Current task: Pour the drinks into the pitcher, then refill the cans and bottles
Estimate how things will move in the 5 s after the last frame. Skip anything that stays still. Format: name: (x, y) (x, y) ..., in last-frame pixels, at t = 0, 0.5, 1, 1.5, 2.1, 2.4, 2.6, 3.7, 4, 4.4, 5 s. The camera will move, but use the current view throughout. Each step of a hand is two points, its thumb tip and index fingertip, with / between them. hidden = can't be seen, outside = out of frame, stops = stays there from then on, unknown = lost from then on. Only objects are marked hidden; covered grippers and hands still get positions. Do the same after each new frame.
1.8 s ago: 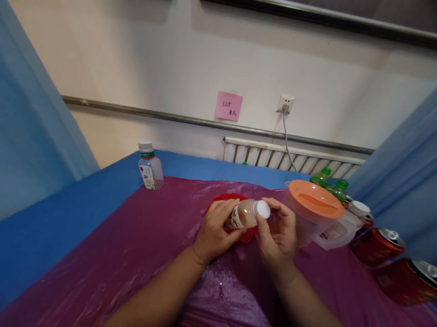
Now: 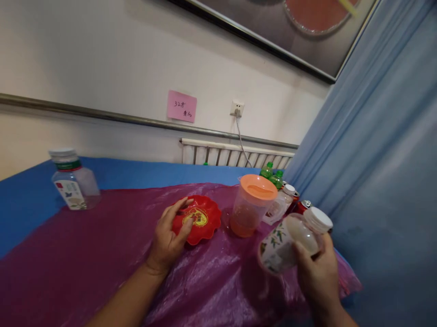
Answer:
clear bottle with leaf-print label: (290, 243) (291, 219) (296, 226) stops
white bottle cap: (318, 219) (303, 202) (309, 210) stops
clear bottle with green neck band: (75, 184) (75, 184) (75, 184) (75, 184) (75, 184) (69, 188) (66, 184) (171, 211) stops
white bottle cap: (63, 154) (63, 154) (63, 154) (63, 154) (63, 154) (60, 163) (58, 162) (206, 214) stops
left hand: (190, 217)/(186, 199) (191, 214)/(187, 199) (187, 213)/(184, 200) (124, 199)/(122, 191) (76, 198)/(61, 194) (95, 190)/(53, 191) (95, 186)/(66, 189) (167, 219)/(170, 204) (167, 220)/(171, 203) (170, 222)/(172, 203) (165, 223)/(171, 203)
right hand: (289, 240)/(301, 224) (288, 211)/(304, 208) (294, 227)/(309, 215) outside outside outside outside/(156, 322) (205, 218)/(206, 215) (205, 220)/(205, 217) (206, 227)/(208, 211) (204, 223)/(203, 209)

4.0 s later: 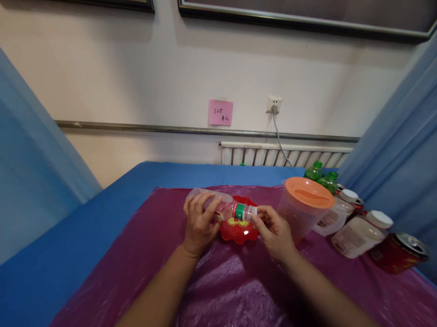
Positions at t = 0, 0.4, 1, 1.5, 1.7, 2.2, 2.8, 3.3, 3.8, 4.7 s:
clear bottle with green neck band: (221, 206) (222, 208) (221, 208) (178, 193) (167, 193) (171, 192) (158, 174) (231, 198) (237, 204) (238, 206)
white bottle cap: (253, 213) (253, 216) (254, 214) (212, 237) (206, 235) (194, 231) stops
clear pitcher with orange lid: (302, 209) (302, 209) (302, 209) (302, 209) (302, 209) (302, 209) (302, 209) (302, 209) (302, 209) (293, 190)
left hand: (218, 212)/(222, 199) (220, 215)/(222, 199) (217, 215)/(221, 198) (191, 195)/(169, 186) (182, 194)/(156, 187) (185, 195)/(162, 186) (177, 176)/(162, 175) (235, 202)/(224, 190) (239, 212)/(228, 198) (239, 217)/(230, 199)
right hand: (252, 217)/(251, 214) (254, 224)/(255, 209) (251, 219)/(249, 206) (211, 245)/(209, 238) (193, 239)/(195, 234) outside/(173, 317) outside/(173, 319) (260, 311)/(250, 283) (333, 212)/(329, 215) (311, 160)/(324, 172)

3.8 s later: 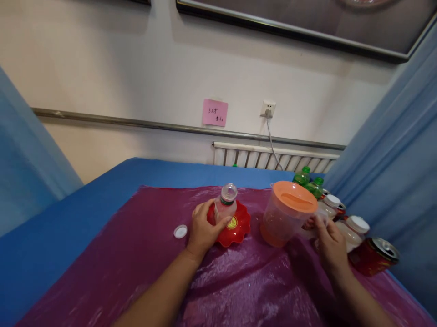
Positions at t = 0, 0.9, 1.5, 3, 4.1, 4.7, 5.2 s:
clear pitcher with orange lid: (286, 214) (281, 195) (277, 190) (279, 186) stops
right hand: (316, 218)/(313, 220) (297, 166)/(309, 179) (281, 162)/(298, 172) (279, 160)/(296, 167) (278, 159)/(300, 165) (279, 161)/(298, 166) (279, 160)/(297, 166)

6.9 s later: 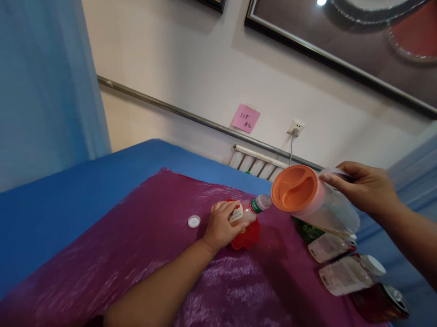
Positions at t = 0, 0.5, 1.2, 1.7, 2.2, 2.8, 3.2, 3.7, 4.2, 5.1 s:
clear pitcher with orange lid: (314, 201) (314, 201) (314, 202) (315, 202) (314, 202) (314, 202) (314, 202) (315, 202) (314, 202) (304, 208)
right hand: (321, 176)/(337, 185) (321, 177)/(338, 186) (321, 176)/(333, 183) (321, 177)/(332, 183) (321, 177)/(333, 184) (320, 177)/(334, 185) (319, 177)/(335, 185) (319, 177)/(334, 185) (319, 177)/(334, 185) (325, 184)/(333, 197)

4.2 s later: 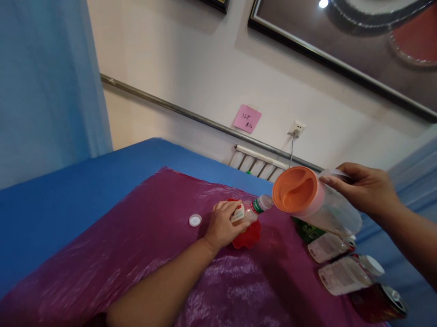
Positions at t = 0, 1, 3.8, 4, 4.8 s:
white bottle cap: (195, 220) (195, 220) (178, 210) (257, 194) (262, 200)
clear pitcher with orange lid: (315, 202) (305, 208) (328, 213) stops
left hand: (248, 223)/(243, 204) (247, 222)/(243, 204) (242, 214)/(236, 197) unknown
right hand: (321, 177)/(335, 185) (326, 185)/(334, 197) (186, 220)/(183, 217) (261, 200)/(268, 192) (273, 206)/(272, 192)

